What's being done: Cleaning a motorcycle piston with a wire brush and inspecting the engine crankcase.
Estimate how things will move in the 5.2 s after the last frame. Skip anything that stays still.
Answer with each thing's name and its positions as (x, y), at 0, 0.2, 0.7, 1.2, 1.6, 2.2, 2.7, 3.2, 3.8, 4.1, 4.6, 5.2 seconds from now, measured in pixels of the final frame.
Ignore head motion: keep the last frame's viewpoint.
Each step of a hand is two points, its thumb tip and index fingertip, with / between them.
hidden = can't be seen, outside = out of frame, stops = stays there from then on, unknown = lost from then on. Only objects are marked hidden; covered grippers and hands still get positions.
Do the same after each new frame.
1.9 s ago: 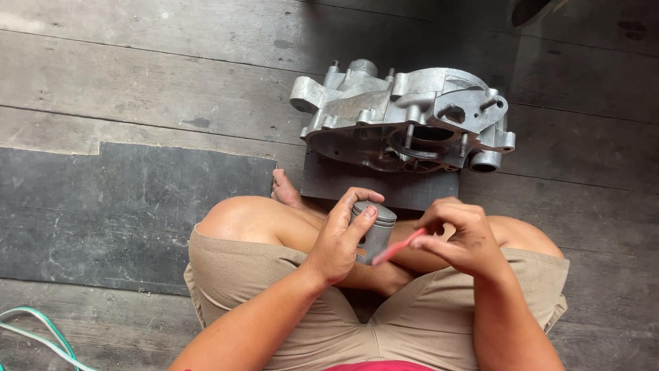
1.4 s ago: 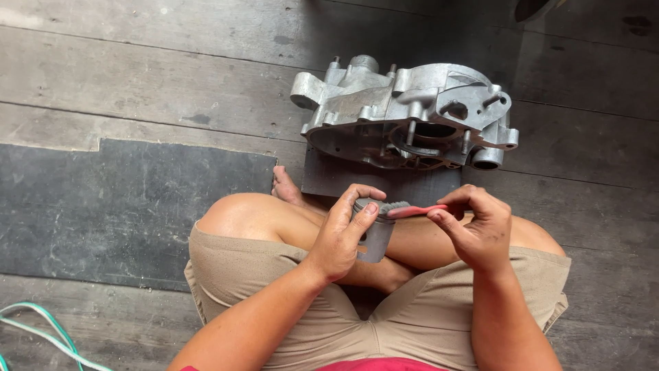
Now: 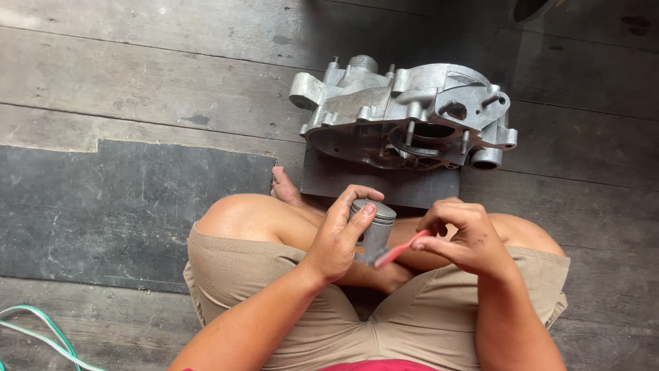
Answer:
red-handled wire brush: (406, 245) (406, 246) (418, 215) (411, 233) (414, 226) (419, 212) (417, 217) (415, 233) (409, 244) (418, 227) (418, 228) (424, 222)
left hand: (370, 202)/(383, 197) (368, 203)/(383, 196) (369, 203)/(383, 197) (369, 203)/(383, 197) (379, 208)/(385, 198) (375, 205)/(383, 197) (372, 202)/(387, 198) (357, 204)/(382, 196) (353, 207)/(385, 201) (356, 208)/(386, 202) (358, 208)/(384, 200) (369, 224)/(391, 205)

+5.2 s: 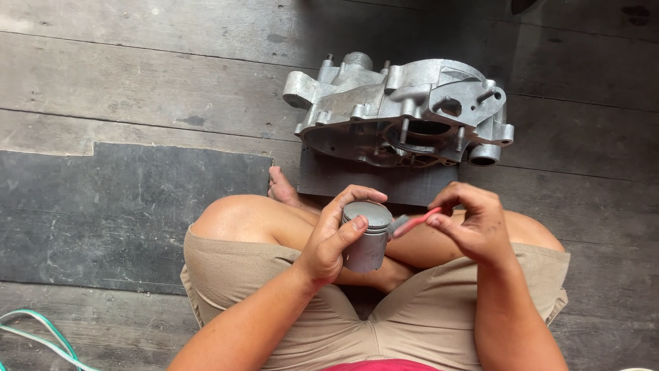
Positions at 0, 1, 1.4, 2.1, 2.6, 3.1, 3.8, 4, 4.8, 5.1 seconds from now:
grey metal piston: (367, 236) (370, 236) (367, 239) (372, 244) (376, 241) (393, 259) (400, 257) (403, 270) (406, 287) (404, 287)
red-handled wire brush: (420, 218) (414, 228) (416, 226) (412, 248) (421, 240) (430, 248) (444, 204) (459, 215) (461, 223) (466, 226)
left hand: (363, 222)/(386, 201) (377, 238)/(391, 199) (376, 240)/(389, 201) (376, 263)/(395, 204) (396, 277)/(395, 194) (406, 293)/(401, 235) (412, 292)/(397, 228) (415, 311)/(405, 233) (418, 311)/(415, 252) (414, 315)/(414, 253)
right hand: (421, 219)/(427, 214) (414, 225)/(420, 217) (414, 223)/(419, 216) (413, 246)/(417, 230) (424, 239)/(423, 224) (432, 254)/(431, 233) (435, 232)/(402, 217) (438, 253)/(406, 231) (436, 266)/(404, 236) (435, 264)/(403, 237)

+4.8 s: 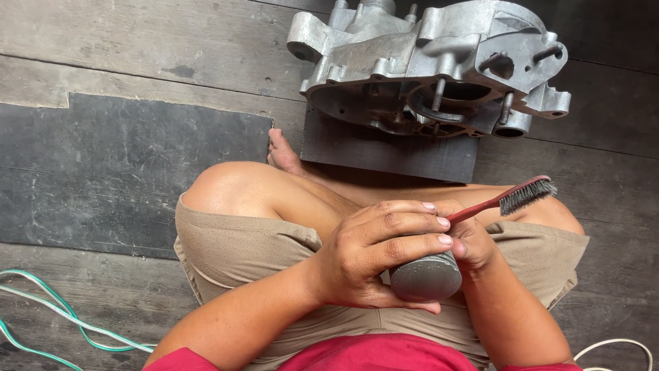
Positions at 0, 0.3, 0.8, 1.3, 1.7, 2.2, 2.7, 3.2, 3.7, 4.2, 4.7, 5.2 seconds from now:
grey metal piston: (425, 274) (424, 274) (417, 255) (415, 257) (416, 260) (420, 257) (364, 194) (365, 227) (370, 207) (338, 206) (356, 191) (390, 177)
red-handled wire brush: (489, 204) (496, 208) (476, 199) (451, 198) (464, 202) (473, 202) (508, 200) (482, 212) (476, 210) (469, 210) (464, 219) (467, 218)
left hand: (443, 305)/(448, 242) (436, 309)/(446, 243) (439, 296)/(433, 217) (449, 281)/(427, 218) (449, 290)/(437, 227) (427, 283)/(442, 229) (335, 183)/(368, 149) (325, 208)/(388, 178) (322, 179)/(380, 151) (314, 160)/(382, 177) (315, 156)/(383, 170) (341, 164)/(386, 169)
right hand: (457, 250)/(421, 214) (456, 248)/(419, 215) (446, 232)/(408, 211) (425, 220)/(397, 220) (436, 230)/(406, 225) (443, 226)/(414, 223) (497, 223)/(431, 222) (440, 234)/(411, 219) (429, 230)/(414, 214) (420, 231)/(406, 217) (410, 230)/(406, 207) (405, 239)/(418, 180)

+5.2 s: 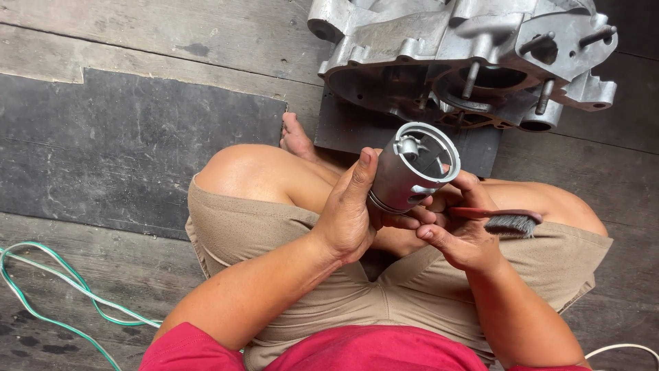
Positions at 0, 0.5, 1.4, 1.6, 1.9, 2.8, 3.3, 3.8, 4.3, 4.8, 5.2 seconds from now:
grey metal piston: (413, 168) (413, 168) (405, 191) (401, 185) (400, 180) (404, 179) (403, 191) (401, 190) (397, 187) (407, 183) (426, 186)
red-handled wire brush: (489, 214) (493, 217) (468, 212) (466, 181) (465, 174) (467, 165) (449, 206) (449, 202) (459, 169) (463, 181) (503, 197)
left hand: (363, 152)/(408, 160) (362, 151)/(411, 159) (391, 184)/(418, 160) (380, 168)/(417, 154) (374, 161)/(413, 146) (384, 167)/(401, 140) (397, 186)/(391, 146) (393, 180)/(389, 145) (381, 169)/(400, 151) (373, 150)/(416, 162) (388, 156)/(418, 181)
right hand: (422, 234)/(440, 173) (426, 239)/(444, 175) (468, 212)/(455, 194) (466, 187)/(466, 176) (465, 184)/(466, 170) (466, 177)/(462, 163) (457, 203)/(450, 189) (458, 202)/(451, 190) (459, 180)/(452, 168) (471, 198)/(449, 168) (424, 222)/(454, 159)

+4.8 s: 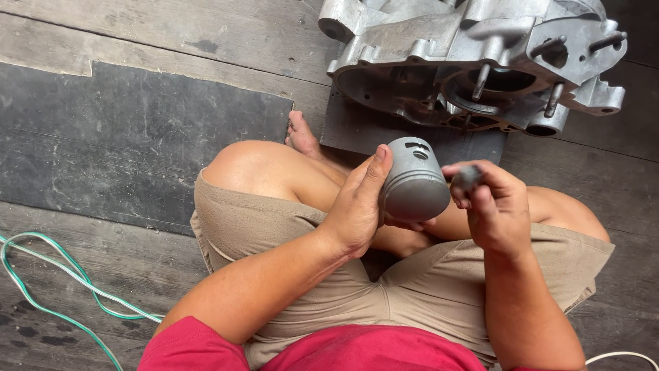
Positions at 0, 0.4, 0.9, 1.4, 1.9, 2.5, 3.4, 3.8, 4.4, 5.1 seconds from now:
grey metal piston: (414, 181) (432, 185) (435, 188) (436, 190) (448, 203) (461, 240) (459, 229) (468, 228) (474, 225) (478, 216)
red-handled wire brush: (468, 181) (508, 198) (514, 204) (517, 201) (533, 222) (560, 282) (559, 272) (568, 275) (575, 279) (576, 289)
left hand: (381, 148)/(422, 161) (395, 154)/(423, 180) (404, 160)/(431, 190) (415, 163)/(425, 201) (418, 180)/(440, 201) (429, 219)/(440, 234) (425, 218)/(438, 209) (434, 231)/(446, 190) (443, 230)/(445, 167) (443, 222)/(462, 167)
right hand: (477, 198)/(455, 169) (429, 221)/(460, 160) (437, 223)/(466, 161) (442, 223)/(469, 159) (461, 237)/(479, 173) (468, 259)/(498, 222) (478, 262)/(498, 203) (500, 262)/(503, 204) (498, 262)/(506, 208) (494, 261)/(513, 218)

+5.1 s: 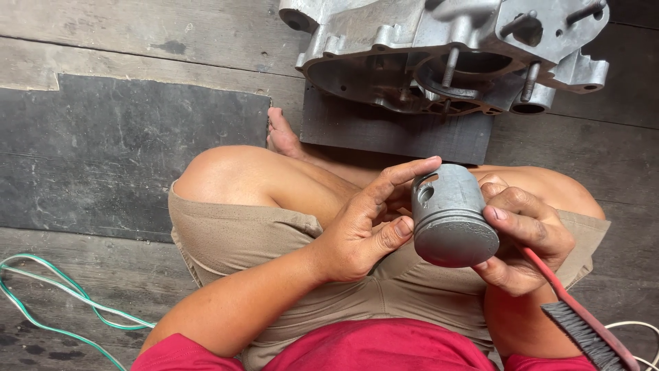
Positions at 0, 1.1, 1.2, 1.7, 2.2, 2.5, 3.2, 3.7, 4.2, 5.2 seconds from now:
grey metal piston: (453, 215) (444, 214) (444, 215) (392, 201) (388, 198) (386, 198) (388, 196) (389, 194) (389, 207) (386, 198)
red-handled wire brush: (558, 289) (557, 235) (555, 216) (422, 238) (452, 183) (451, 183) (432, 218) (451, 182) (442, 197) (434, 211)
left hand: (414, 225)/(433, 164) (409, 215)/(435, 175) (412, 224)/(431, 178) (371, 188)/(396, 157) (370, 188)/(400, 151) (364, 181)/(397, 152) (367, 175)/(399, 150) (371, 175)/(398, 150) (373, 183)/(399, 152) (379, 177)/(398, 150)
right hand: (476, 259)/(490, 216) (470, 243)/(472, 183) (480, 235)/(464, 180) (445, 231)/(426, 199) (461, 188)/(463, 183) (457, 188)/(461, 181) (445, 206)/(449, 203) (454, 188)/(455, 182) (452, 195)/(452, 192) (449, 201)/(456, 201)

